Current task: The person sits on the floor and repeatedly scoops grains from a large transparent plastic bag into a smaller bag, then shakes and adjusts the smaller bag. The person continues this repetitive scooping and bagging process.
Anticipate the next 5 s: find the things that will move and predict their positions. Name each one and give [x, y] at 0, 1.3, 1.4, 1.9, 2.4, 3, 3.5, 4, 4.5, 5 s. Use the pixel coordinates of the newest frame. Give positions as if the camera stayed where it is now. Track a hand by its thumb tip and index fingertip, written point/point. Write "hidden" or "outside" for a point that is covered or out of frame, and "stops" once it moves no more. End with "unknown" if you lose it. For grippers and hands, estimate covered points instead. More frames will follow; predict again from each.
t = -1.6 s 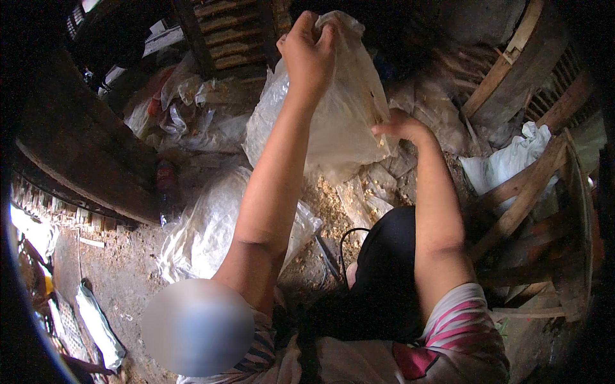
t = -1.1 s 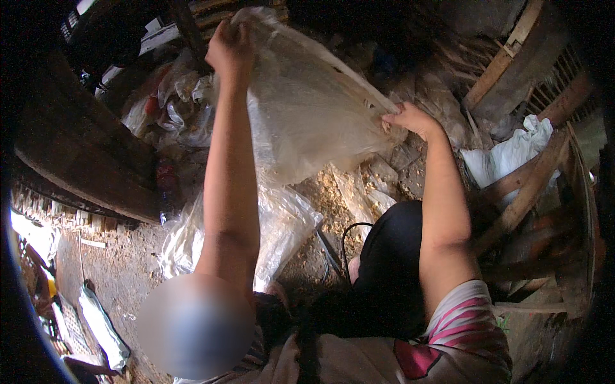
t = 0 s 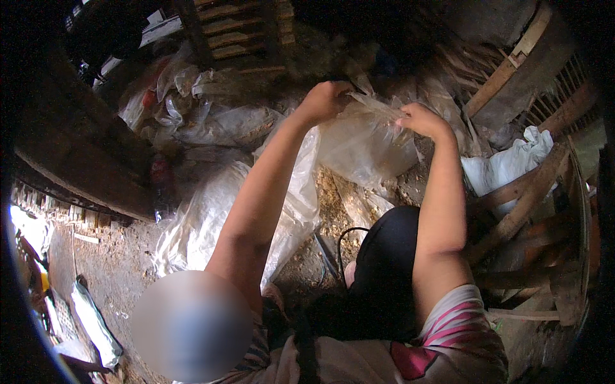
translucent plastic bag: [356, 144] [354, 139] [356, 140] [351, 126] [343, 115] [342, 116] [343, 121] [341, 116] [340, 117] [346, 125]
left hand: [350, 102]/[350, 93] [367, 83]/[359, 77] [369, 83]/[360, 76] [365, 66]/[355, 61] [379, 83]/[375, 71] [370, 62]/[357, 47] [380, 71]/[374, 61] [372, 44]/[361, 38] [341, 27]/[334, 20] [379, 71]/[376, 56]
right hand: [395, 127]/[397, 121] [400, 129]/[406, 125] [390, 120]/[394, 117] [381, 111]/[393, 106] [396, 90]/[401, 82] [401, 77]/[396, 67] [400, 68]/[399, 51] [395, 93]/[404, 80] [401, 85]/[400, 88] [385, 57]/[385, 58]

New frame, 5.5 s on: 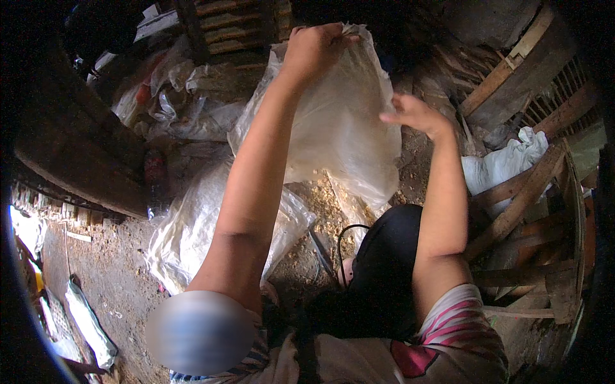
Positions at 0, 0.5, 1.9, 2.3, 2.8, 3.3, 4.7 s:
translucent plastic bag: [332, 120] [313, 113] [195, 250] [174, 239] [250, 232] stops
translucent plastic bag with crumbs: hidden hidden hidden hidden [206, 134] [204, 88] [330, 76]
left hand: [355, 38]/[340, 38] [314, 9]/[308, 13] [201, 322]/[204, 310] [209, 237]/[200, 224] [220, 234]/[208, 222] [218, 235]/[207, 223] [343, 86]/[347, 73]
right hand: [382, 121]/[381, 112] [363, 103]/[366, 100] [288, 235]/[282, 233] [226, 191]/[229, 190] [201, 161]/[203, 151] [221, 61]/[216, 60] [353, 69]/[362, 67]

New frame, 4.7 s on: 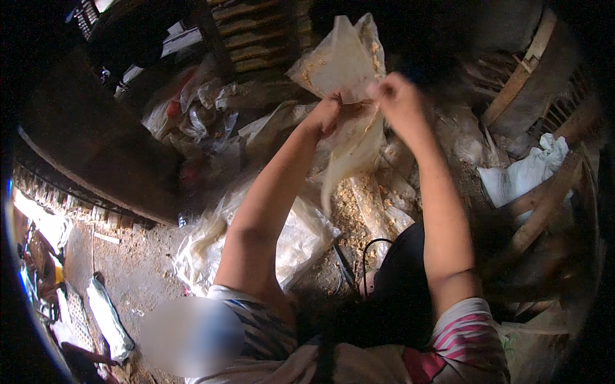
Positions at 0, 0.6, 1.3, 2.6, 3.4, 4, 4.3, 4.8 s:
translucent plastic bag with crumbs: [348, 96] [363, 134] [338, 132] [344, 146] [363, 144] [347, 126] [367, 125] [354, 140]
left hand: [361, 105]/[365, 92] [336, 107]/[347, 95] [331, 87]/[329, 67] [346, 70]/[339, 57] [386, 57]/[383, 55] [350, 32]/[340, 37] [369, 50]/[370, 40] [360, 102]/[364, 89]
right hand: [368, 90]/[376, 86] [452, 102]/[451, 100] [399, 68]/[409, 52] [380, 87]/[383, 82] [397, 74]/[398, 69] [385, 116]/[390, 110] [402, 108]/[405, 101] [390, 106]/[391, 93]

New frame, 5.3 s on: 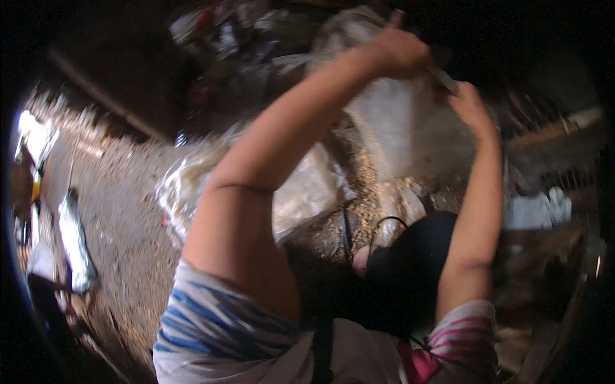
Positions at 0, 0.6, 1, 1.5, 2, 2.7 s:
translucent plastic bag with crumbs: [408, 120] [415, 116] [416, 113] [418, 106] [424, 143] [416, 146]
left hand: [418, 75]/[419, 67] [418, 56]/[421, 54] [418, 75]/[431, 61] [405, 51]/[409, 43] [427, 105]/[429, 97] [432, 96]/[433, 97]
right hand: [447, 97]/[452, 83] [472, 132]/[482, 129] [466, 117]/[471, 116] [475, 132]/[480, 135] [467, 123]/[466, 120] [460, 121]/[464, 112]

